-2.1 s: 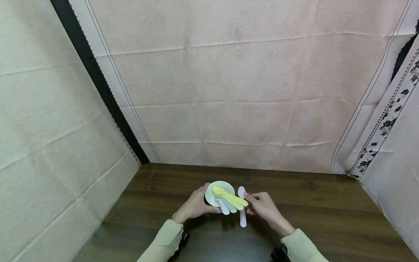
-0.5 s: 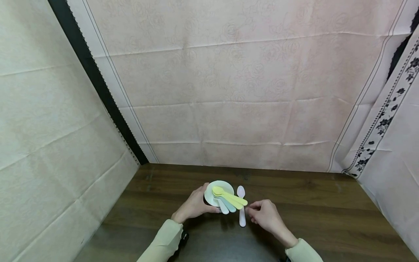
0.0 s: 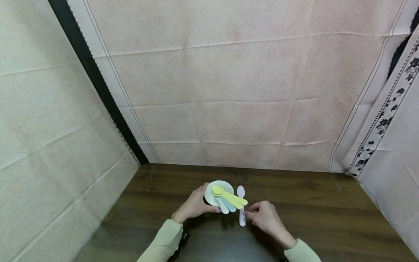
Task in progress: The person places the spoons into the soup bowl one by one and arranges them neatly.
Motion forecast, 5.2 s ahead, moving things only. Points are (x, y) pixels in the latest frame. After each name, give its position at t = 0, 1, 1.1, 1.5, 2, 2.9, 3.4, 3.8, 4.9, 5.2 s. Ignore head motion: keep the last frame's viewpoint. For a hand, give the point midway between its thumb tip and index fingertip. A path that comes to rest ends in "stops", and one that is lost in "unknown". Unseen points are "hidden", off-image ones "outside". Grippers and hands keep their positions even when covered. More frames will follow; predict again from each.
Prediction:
right hand: (244, 214) (244, 218) (244, 218) (243, 220) stops

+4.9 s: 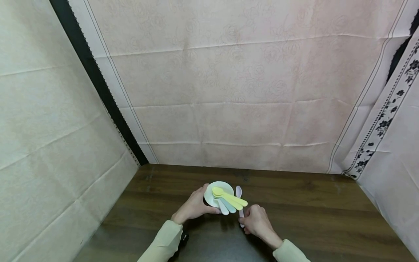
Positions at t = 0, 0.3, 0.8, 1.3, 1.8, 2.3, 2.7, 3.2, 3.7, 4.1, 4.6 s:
pale pink plastic spoon: (240, 207) (240, 207) (241, 207) (242, 206) (243, 204) (245, 202) (246, 200) (247, 198) (247, 196) (246, 193) (242, 192)
right hand: (240, 222) (240, 222) (241, 220) (243, 219) (245, 217) (247, 215) (249, 212) (251, 209) (251, 206) (251, 204) (250, 201)

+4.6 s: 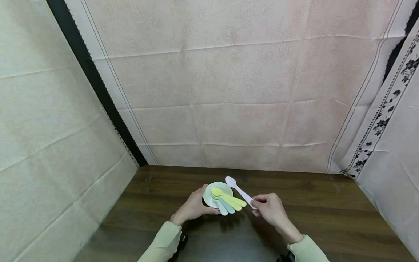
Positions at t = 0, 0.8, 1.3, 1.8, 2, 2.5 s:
pale pink plastic spoon: (241, 192) (236, 193) (233, 193) (230, 193) stops
right hand: (249, 202) (245, 199) (242, 197) stops

